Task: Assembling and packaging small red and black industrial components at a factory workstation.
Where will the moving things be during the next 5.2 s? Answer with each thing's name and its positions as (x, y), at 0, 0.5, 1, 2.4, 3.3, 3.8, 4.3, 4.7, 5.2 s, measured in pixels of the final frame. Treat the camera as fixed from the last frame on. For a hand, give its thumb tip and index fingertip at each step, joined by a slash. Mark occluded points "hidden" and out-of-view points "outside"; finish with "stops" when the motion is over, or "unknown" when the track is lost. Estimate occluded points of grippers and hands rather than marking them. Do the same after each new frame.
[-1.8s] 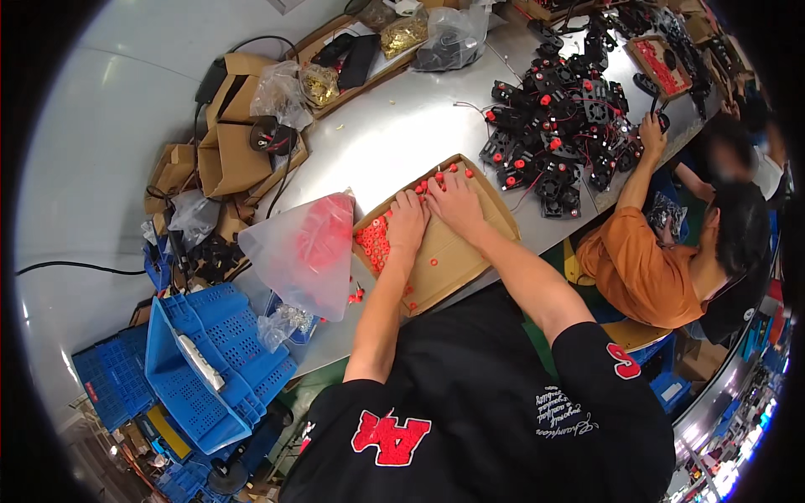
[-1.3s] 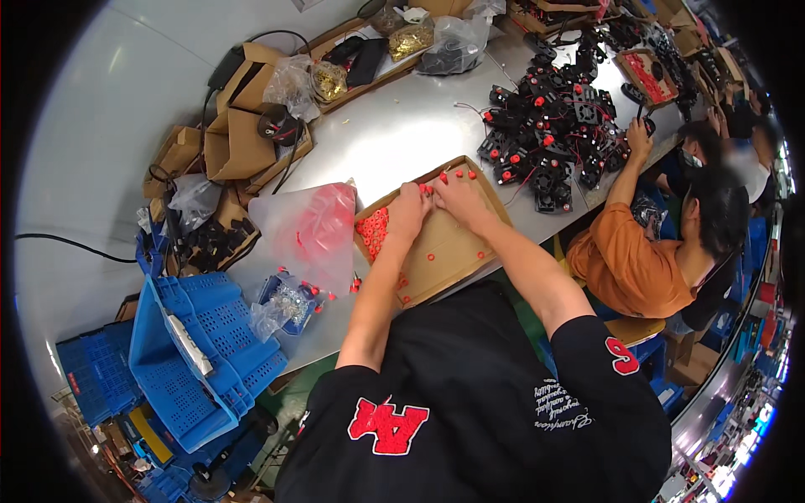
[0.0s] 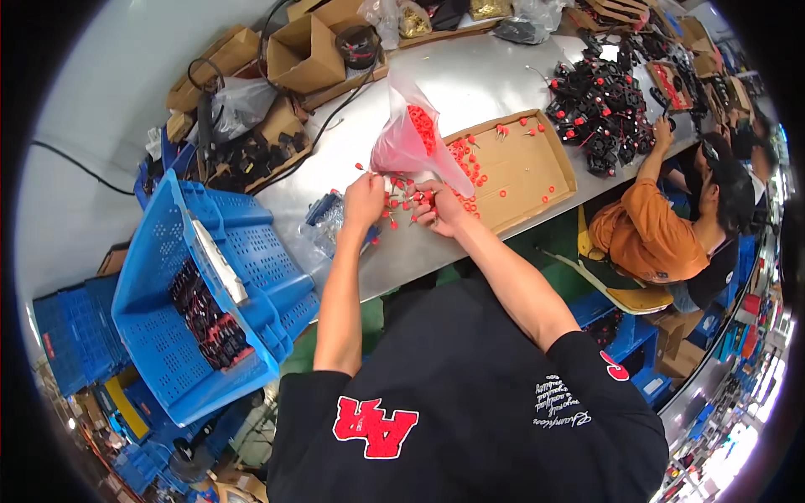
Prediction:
handful of red-capped screws: (423, 200) (439, 210) (390, 182) hidden hidden hidden hidden hidden hidden
handful of red-capped screws: hidden hidden hidden hidden (533, 126) (546, 120) (552, 127) (518, 185) (392, 182)
left hand: (382, 178)/(374, 188) (396, 170)/(386, 183) (379, 180)/(369, 175) (466, 147)/(456, 153) (490, 138)/(493, 147) (526, 134)/(522, 128) (506, 141)/(511, 149) (473, 186)/(487, 188) (400, 203)/(398, 208)
right hand: (420, 186)/(417, 192) (438, 193)/(436, 201) (386, 199)/(388, 188) (527, 129)/(526, 130) (543, 133)/(542, 136) (539, 145)/(539, 145) (569, 164)/(565, 167) (482, 208)/(480, 198) (465, 142)/(473, 145)

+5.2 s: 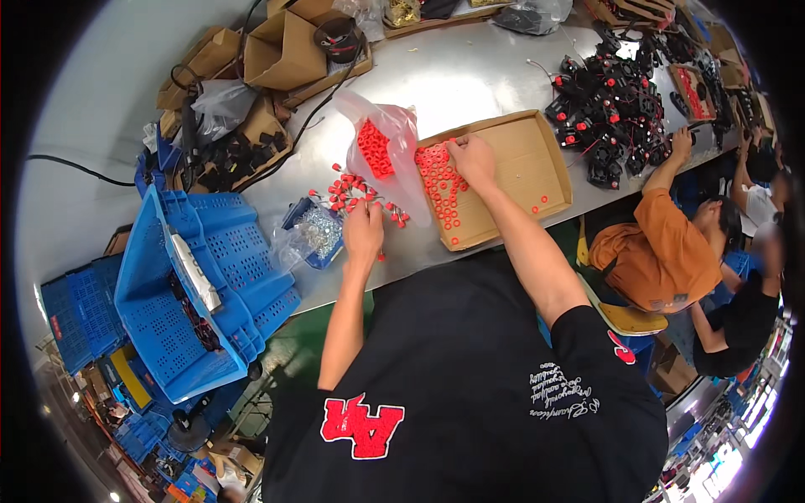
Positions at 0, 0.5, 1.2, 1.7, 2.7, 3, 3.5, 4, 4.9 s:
clear bag of black screws: hidden (721, 320) (721, 320) (721, 320) (564, 44) (544, 38) (538, 32) (526, 36) (511, 71)
left hand: (377, 205)/(377, 210) (350, 176)/(341, 171) (408, 238)/(409, 213) (406, 231)/(402, 210) (434, 227)/(433, 224) (436, 221)/(436, 218) (460, 199)/(461, 196) (460, 189)/(461, 186) (453, 201)/(452, 200)
right hand: (450, 142)/(461, 146) (388, 240)/(398, 234) (518, 214)/(529, 222) (542, 224)/(544, 222) (523, 77)/(554, 62) (522, 78)/(547, 67) (527, 80)/(541, 68) (526, 78)/(527, 70) (530, 73)/(538, 70)

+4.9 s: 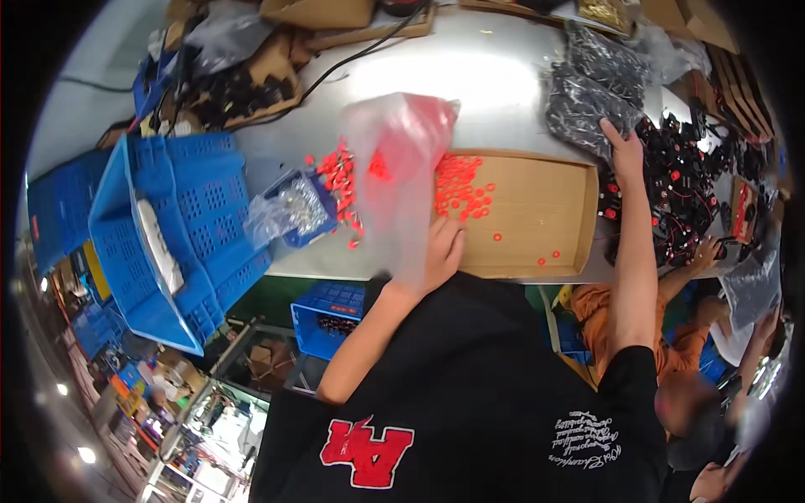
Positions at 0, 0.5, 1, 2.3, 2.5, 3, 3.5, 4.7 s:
clear bag of black washers: (752, 287) (752, 287) (752, 287) (578, 23) (598, 10) (661, 282) (557, 251) (540, 74)
clear bag of black screws: (590, 113) (595, 130) stops
left hand: (460, 232)/(459, 229) (416, 246)/(417, 239) (410, 237)/(410, 230) (404, 237)/(400, 232) (449, 265)/(445, 254) (582, 397)/(621, 300) (549, 308)/(550, 258) (434, 222)/(423, 221)
right hand: (607, 121)/(614, 118) (565, 196)/(578, 187) (548, 236)/(552, 226) outside/(584, 2) outside unknown

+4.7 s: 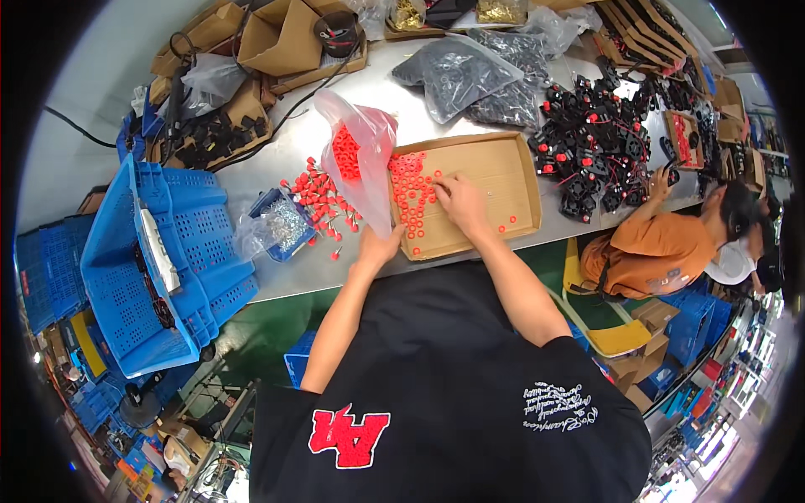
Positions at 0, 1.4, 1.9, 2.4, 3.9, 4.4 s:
right hand: (443, 187)/(444, 178) (448, 186)/(454, 178) (449, 190)/(469, 165) (443, 185)/(474, 154) (453, 193)/(461, 169) (454, 185)/(462, 166)

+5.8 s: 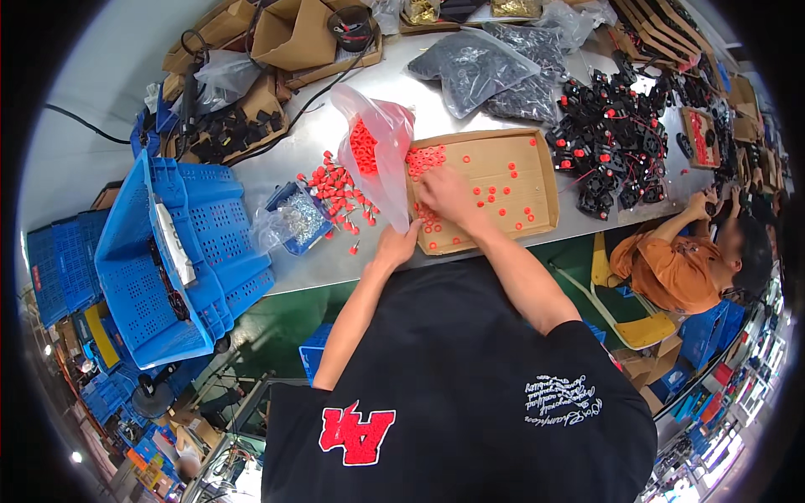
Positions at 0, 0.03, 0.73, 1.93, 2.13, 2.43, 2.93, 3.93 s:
right hand: (428, 186)/(433, 183) (439, 182)/(444, 180) (458, 157)/(462, 152) (473, 170)/(488, 145) (453, 195)/(458, 168) (502, 210)/(511, 193) (533, 194)/(533, 185) (509, 232)/(504, 231)

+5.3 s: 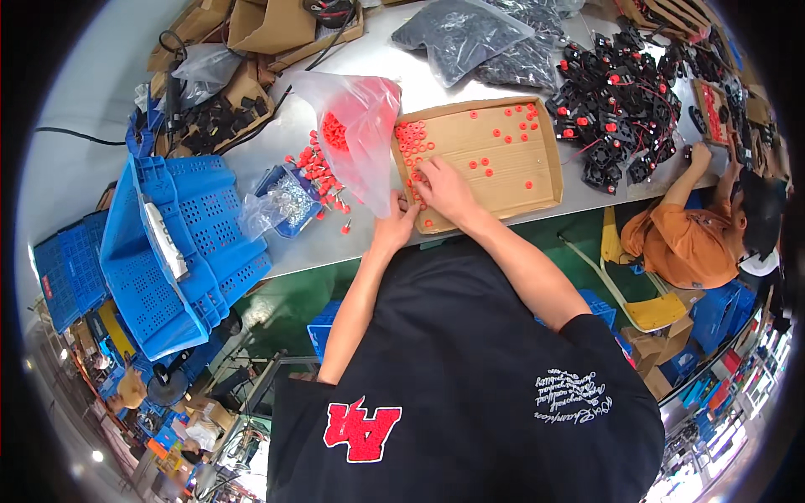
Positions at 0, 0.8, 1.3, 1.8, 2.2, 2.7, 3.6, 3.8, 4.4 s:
right hand: (422, 182)/(425, 173) (413, 172)/(421, 130) (450, 147)/(448, 130) (442, 132)/(443, 130) (430, 134)/(434, 129) (480, 122)/(483, 121) (476, 125)/(481, 122) (494, 127)/(499, 114) (451, 155)/(457, 133)

